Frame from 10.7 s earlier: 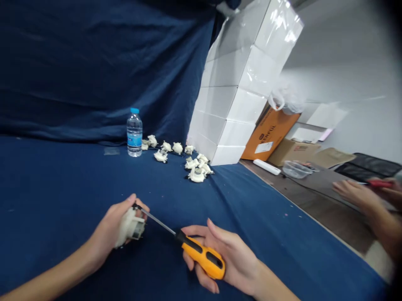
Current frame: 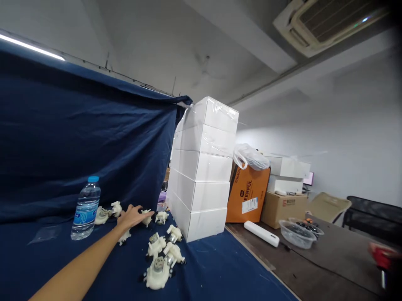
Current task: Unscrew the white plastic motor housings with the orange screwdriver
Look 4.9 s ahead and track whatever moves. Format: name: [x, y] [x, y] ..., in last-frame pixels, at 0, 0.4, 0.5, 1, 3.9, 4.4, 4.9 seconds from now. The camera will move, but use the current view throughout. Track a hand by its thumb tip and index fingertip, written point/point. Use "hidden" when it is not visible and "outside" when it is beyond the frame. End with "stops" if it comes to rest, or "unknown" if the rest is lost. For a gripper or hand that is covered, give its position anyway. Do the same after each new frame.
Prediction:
white plastic motor housing: [101, 216] [101, 216] [101, 216] [101, 216] [101, 216] [101, 216] outside
white plastic motor housing: [146, 217] [143, 222] [146, 226] [147, 232] hidden hidden hidden
white plastic motor housing: [161, 217] [161, 217] [161, 217] [161, 217] [161, 219] [176, 253] [174, 263]
white plastic motor housing: [173, 253] [173, 253] [173, 253] [180, 255] outside stops
left hand: [152, 212]/[142, 208] [144, 217]/[140, 218] [143, 227]/[145, 221] [153, 229]/[147, 228] [163, 226]/[162, 217] [182, 256]/[181, 258] outside

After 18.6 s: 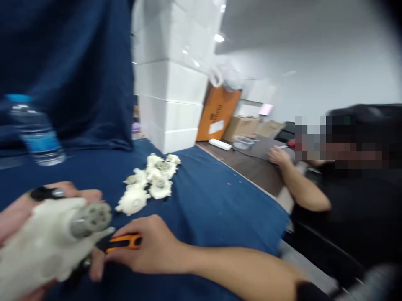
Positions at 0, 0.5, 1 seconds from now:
orange and black screwdriver: [119, 242] [123, 251] [126, 259]

